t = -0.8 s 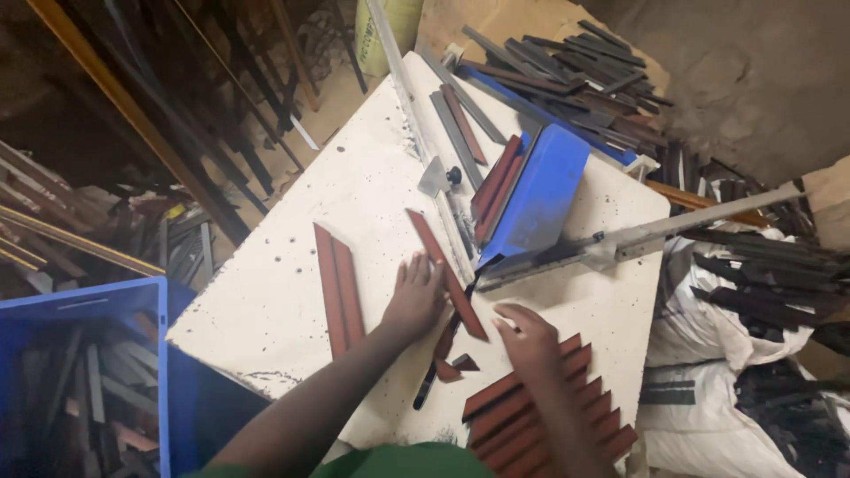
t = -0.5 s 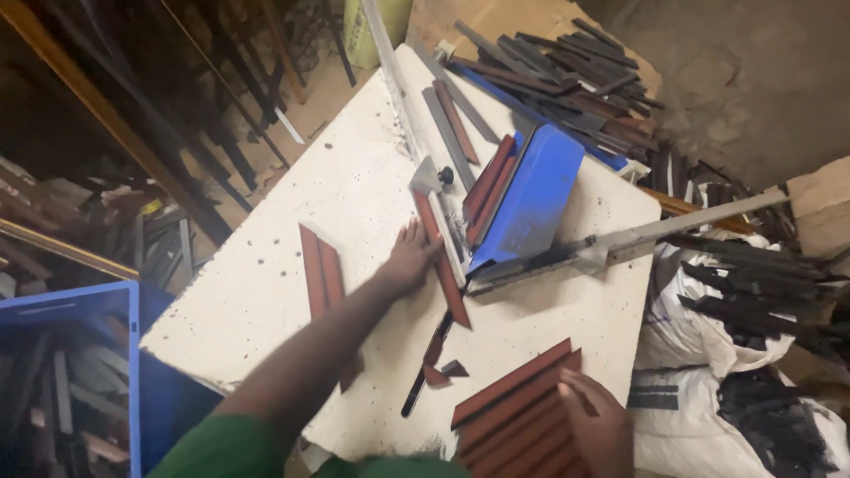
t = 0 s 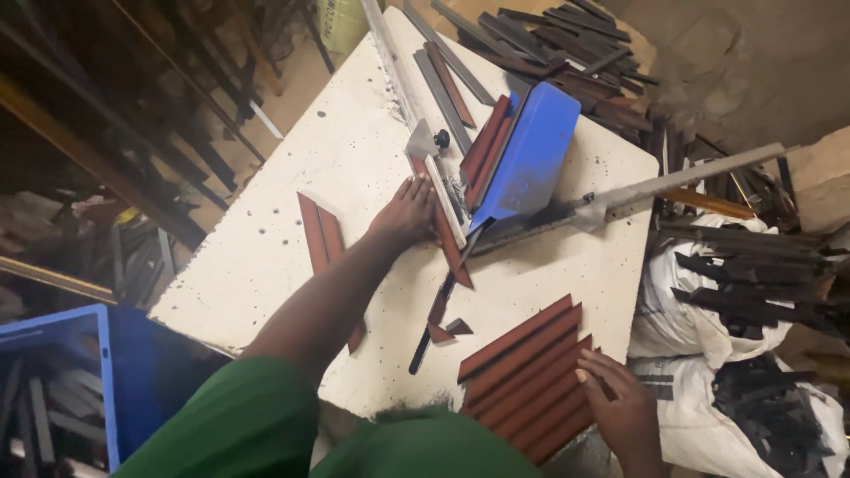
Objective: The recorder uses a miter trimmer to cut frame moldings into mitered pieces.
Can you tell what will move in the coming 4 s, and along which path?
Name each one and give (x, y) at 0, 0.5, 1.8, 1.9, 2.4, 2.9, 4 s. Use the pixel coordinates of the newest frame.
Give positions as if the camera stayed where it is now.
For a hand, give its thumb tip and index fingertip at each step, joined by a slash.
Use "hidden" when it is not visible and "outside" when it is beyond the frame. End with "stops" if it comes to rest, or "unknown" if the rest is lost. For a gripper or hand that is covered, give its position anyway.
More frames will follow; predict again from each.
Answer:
red-brown molding strip: (442, 226) (432, 220) (308, 239) stops
red-brown molding strip: (515, 337) (506, 340) (428, 245) (428, 241) (442, 224) (442, 229) (317, 227)
red-brown molding strip: (522, 357) (522, 357) (522, 357) (522, 357) (522, 357) (519, 357) (429, 230)
left hand: (438, 237)/(430, 187) (432, 241)/(428, 188) (426, 254)/(418, 221) (426, 242)/(422, 213) (441, 243)/(429, 185) (439, 237)/(429, 181) (418, 233)/(428, 205)
right hand: (580, 372)/(582, 359) (557, 319)/(538, 303) (531, 328)/(528, 317) (551, 351)/(548, 340) (597, 383)/(596, 366) (568, 348)/(556, 320) (550, 355)/(557, 338)

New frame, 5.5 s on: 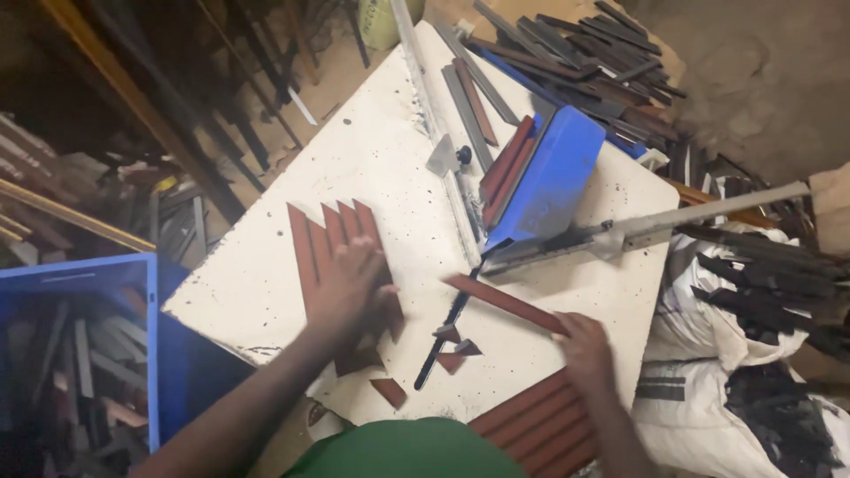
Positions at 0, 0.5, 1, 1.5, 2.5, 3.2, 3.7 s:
red-brown molding strip: (379, 266) (367, 210) stops
red-brown molding strip: (510, 304) (449, 240) (463, 219) (456, 225) (367, 217) stops
red-brown molding strip: (521, 402) (521, 402) (521, 402) (524, 375) (443, 240) (458, 216) (455, 226)
red-brown molding strip: (530, 420) (530, 420) (530, 420) (530, 420) (530, 420) (530, 420) (535, 378)
left hand: (398, 293)/(382, 252) (445, 238)/(445, 211) (454, 241)/(450, 177) (458, 238)/(450, 180) (435, 232)/(439, 206) (452, 224)/(450, 171) (448, 240)/(443, 182)
right hand: (555, 339)/(555, 316) (571, 351)/(584, 331) (602, 376)/(615, 357) (588, 353)/(566, 332) (576, 384)/(587, 367) (597, 391)/(610, 370) (579, 365)/(568, 345)

